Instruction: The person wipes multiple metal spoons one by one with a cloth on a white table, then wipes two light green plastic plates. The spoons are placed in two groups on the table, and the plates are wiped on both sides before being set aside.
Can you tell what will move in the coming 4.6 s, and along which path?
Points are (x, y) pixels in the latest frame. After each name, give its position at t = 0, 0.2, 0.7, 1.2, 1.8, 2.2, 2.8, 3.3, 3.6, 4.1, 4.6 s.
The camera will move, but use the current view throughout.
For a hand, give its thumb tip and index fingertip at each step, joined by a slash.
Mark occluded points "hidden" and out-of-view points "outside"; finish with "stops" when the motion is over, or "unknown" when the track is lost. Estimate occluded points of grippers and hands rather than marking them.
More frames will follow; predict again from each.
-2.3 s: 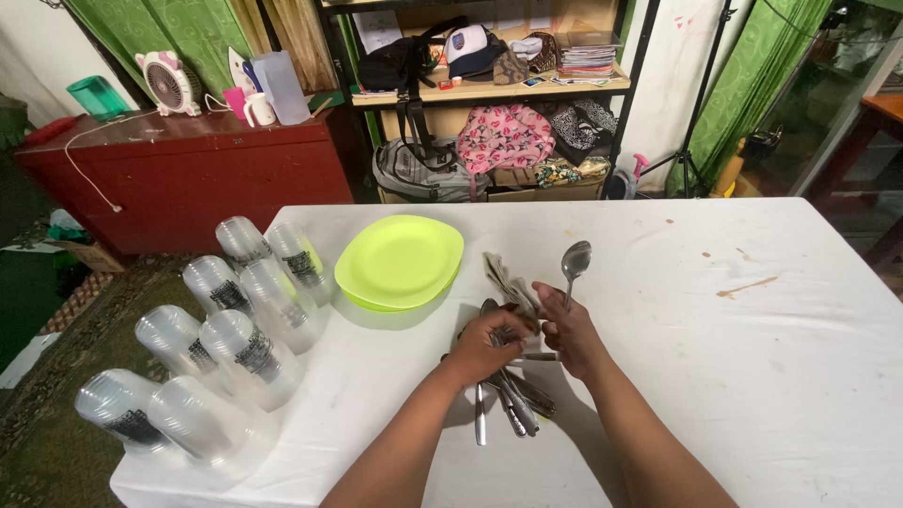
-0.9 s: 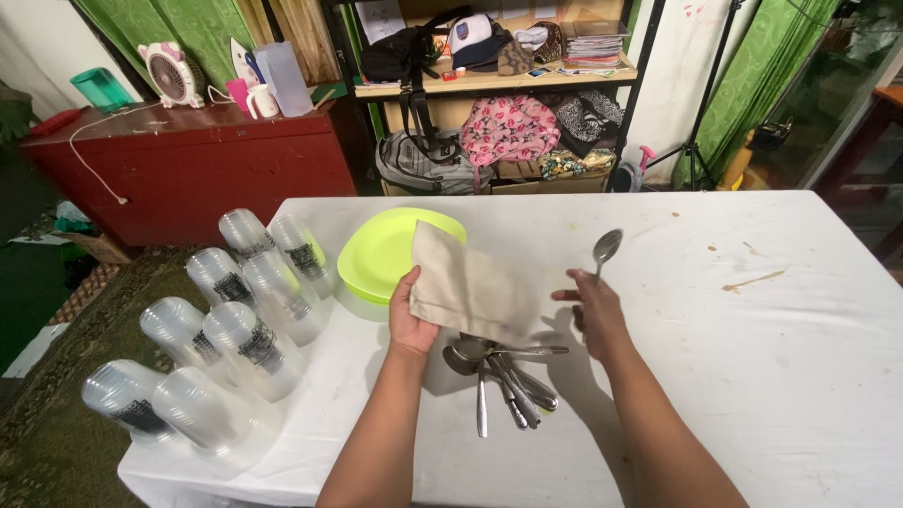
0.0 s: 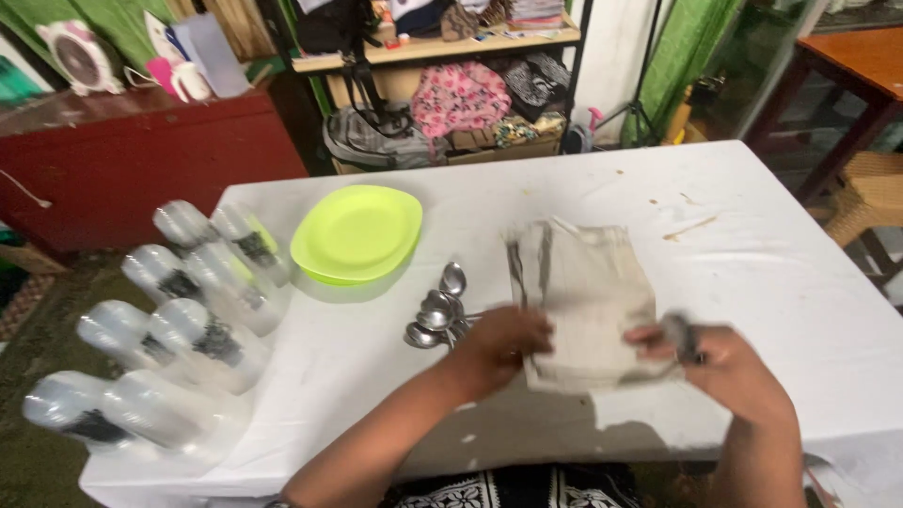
beige cloth: (586, 303) (591, 401) (588, 376) (570, 359) (575, 333) (479, 258) (504, 250) (455, 249) (457, 248) (438, 255) (438, 259)
metal spoon: (681, 340) (679, 439) (631, 338) (603, 319) (601, 283) (553, 175) (512, 216) (540, 213) (467, 249) (457, 290) hidden
left hand: (535, 349)/(549, 353) (562, 454)/(565, 448) (574, 441)/(566, 422) (577, 416)/(580, 375) (573, 399)/(567, 330) (464, 247)/(449, 226) (485, 279)/(491, 257) (438, 264)/(443, 264) (398, 253)/(436, 247) (440, 256)/(437, 243) (441, 247)/(445, 253)
right hand: (662, 366)/(647, 357) (674, 461)/(657, 462) (632, 372)/(624, 374) (600, 342)/(619, 325) (586, 326)/(579, 331) (567, 201)/(555, 198) (484, 257)/(495, 244) (541, 231)/(529, 231) (478, 272)/(479, 273) (456, 291)/(453, 299) (459, 303)/(447, 299)

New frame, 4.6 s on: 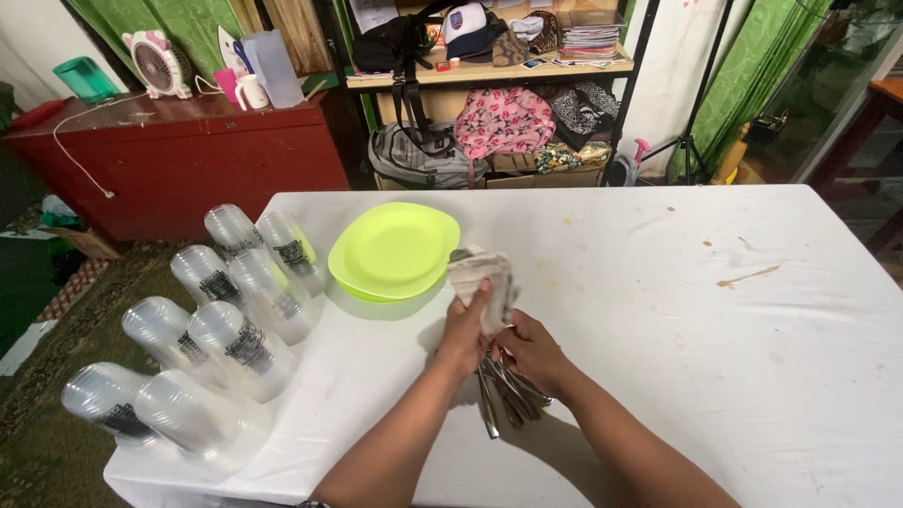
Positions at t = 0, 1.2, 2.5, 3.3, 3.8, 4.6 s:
beige cloth: (481, 285) (455, 271) (410, 276) (424, 274) (459, 275) (457, 283)
metal spoon: hidden (489, 319) (611, 279) stops
metal spoon: hidden hidden (498, 351) (496, 297) (492, 313) (518, 294)
left hand: (486, 274)/(488, 279) (459, 268)/(452, 262) (374, 266)/(413, 252) (404, 272)/(426, 253) (473, 272)/(457, 261) (470, 276)/(453, 271)
right hand: (499, 332)/(486, 327) (499, 331)/(491, 338) (528, 342)/(529, 325) (513, 313)/(506, 315) (508, 332)/(491, 327) (533, 320)/(530, 318)

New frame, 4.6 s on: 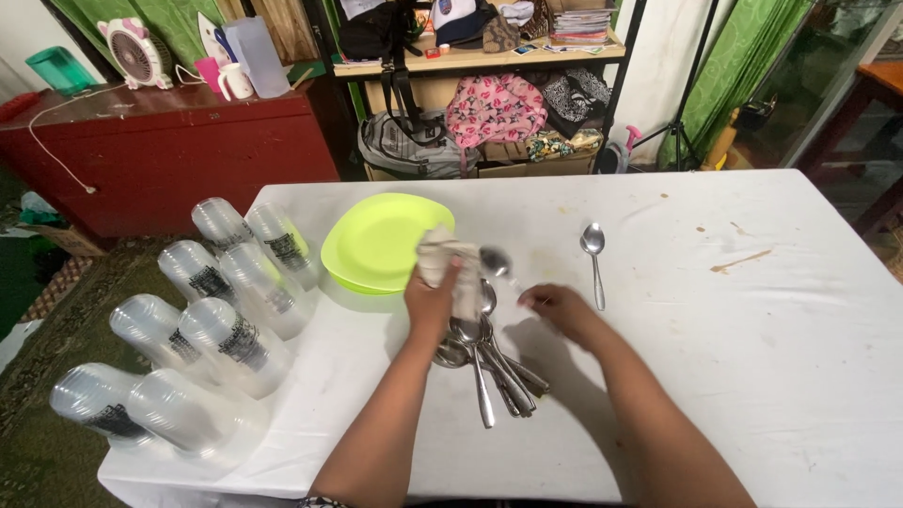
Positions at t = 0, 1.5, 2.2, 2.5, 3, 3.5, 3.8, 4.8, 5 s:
beige cloth: (449, 271) (432, 263) (407, 270) (420, 270) (441, 260) (456, 268) (462, 272) (445, 269) (445, 268)
metal spoon: (511, 279) (594, 255) stops
metal spoon: hidden hidden (500, 317) (510, 270) (487, 305) (491, 311) (506, 291) (575, 254) (575, 253)
left hand: (462, 263)/(444, 259) (435, 253)/(428, 255) (416, 250)/(432, 243) (447, 266)/(448, 251) (457, 259)/(433, 241) (476, 266)/(453, 250) (478, 268)/(455, 254) (454, 261)/(437, 258) (456, 260)/(439, 257)
right hand: (527, 305)/(523, 303) (548, 292)/(547, 291) (516, 325)/(509, 325) (526, 285)/(519, 287) (502, 316)/(489, 311) (503, 321)/(492, 318) (529, 302)/(522, 298) (578, 303)/(578, 279) (582, 301)/(578, 277)

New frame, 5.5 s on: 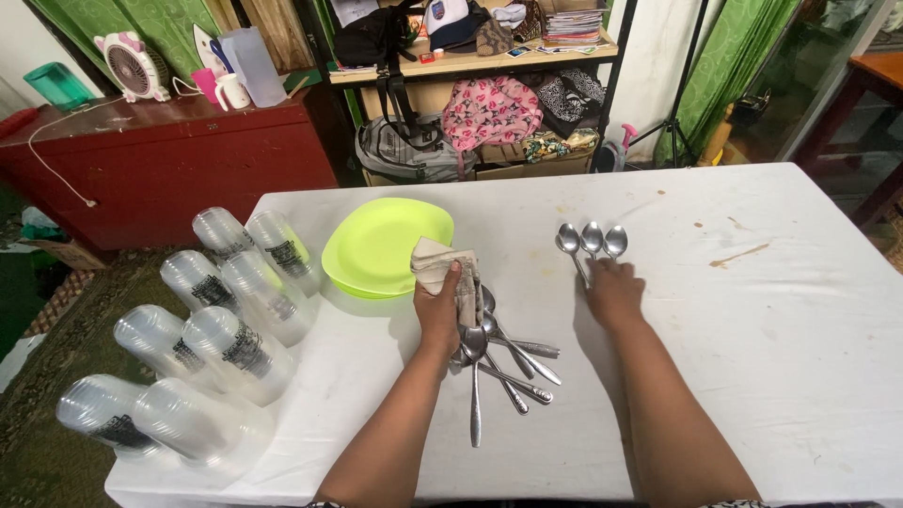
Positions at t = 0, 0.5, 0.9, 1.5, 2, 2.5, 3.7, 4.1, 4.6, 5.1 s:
beige cloth: (446, 274) (444, 273) (415, 270) (409, 280) (404, 277) (468, 276) (447, 276) (445, 278) (450, 280) (454, 280)
metal spoon: (614, 254) (633, 257) (641, 259) stops
metal spoon: (593, 250) (593, 250) (593, 250) (593, 250) (593, 250) (593, 250) (593, 250) (592, 256) (613, 251) (625, 252)
metal spoon: hidden hidden hidden hidden (499, 342) (482, 292) hidden hidden hidden hidden
left hand: (457, 267)/(438, 263) (456, 264)/(437, 260) (402, 255)/(406, 253) (364, 261)/(404, 246) (355, 263)/(392, 247) (489, 279)/(465, 253) (455, 272)/(440, 266) (452, 275)/(436, 270) (457, 276)/(440, 271) (461, 276)/(445, 273)
right hand: (588, 286)/(588, 263) (626, 284)/(622, 273) (575, 278)/(575, 266) (507, 390)/(520, 381) (525, 363)/(521, 362) (494, 317)/(481, 306) (595, 273)/(589, 259) (598, 281)/(597, 265) (611, 277)/(612, 264) (619, 278)/(623, 264)

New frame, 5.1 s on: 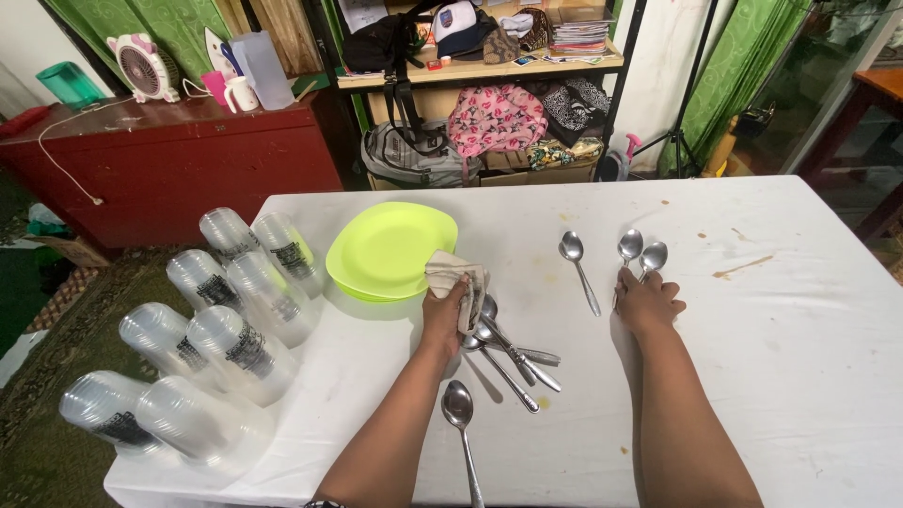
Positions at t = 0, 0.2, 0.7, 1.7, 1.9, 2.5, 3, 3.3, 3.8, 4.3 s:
beige cloth: (457, 284) (457, 282) (457, 277) (423, 269) (426, 271) (432, 273) stops
left hand: (464, 280)/(448, 276) (465, 279)/(448, 275) (470, 277)/(447, 264) (430, 261)/(410, 257) (433, 261)/(414, 256) (442, 264)/(421, 258) stops
right hand: (621, 286)/(625, 272) (622, 283)/(627, 269) (502, 337)/(493, 343) (607, 275)/(611, 273) (605, 281)/(607, 276) (602, 281)/(604, 272) (623, 287)/(625, 273) (621, 287)/(622, 274) (605, 289)/(608, 275) (601, 284)/(604, 270)

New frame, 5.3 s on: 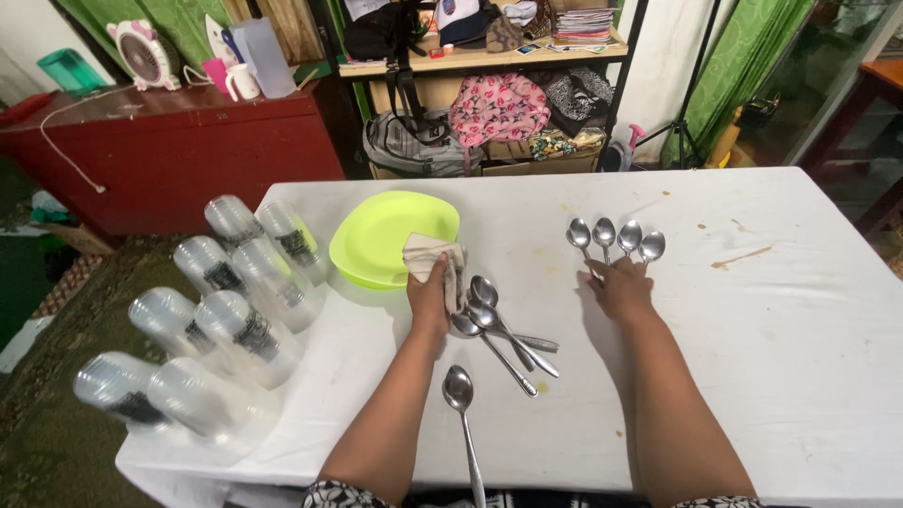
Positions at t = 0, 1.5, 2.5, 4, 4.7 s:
beige cloth: (436, 265) (440, 279) (427, 275) (417, 280) (430, 286)
large metal spoon: (464, 425) (466, 329) (553, 269) (572, 268) (572, 268)
metal spoon: (516, 336) (516, 336) (516, 336) (493, 319) (502, 318)
left hand: (441, 254)/(422, 254) (438, 275)/(428, 269) (428, 265)/(416, 267) (413, 272)/(412, 272) (389, 276)/(417, 258)
right hand: (590, 276)/(587, 264) (474, 339)/(468, 329) (573, 295)/(575, 278) (506, 345)/(501, 327) (511, 330)/(506, 325)

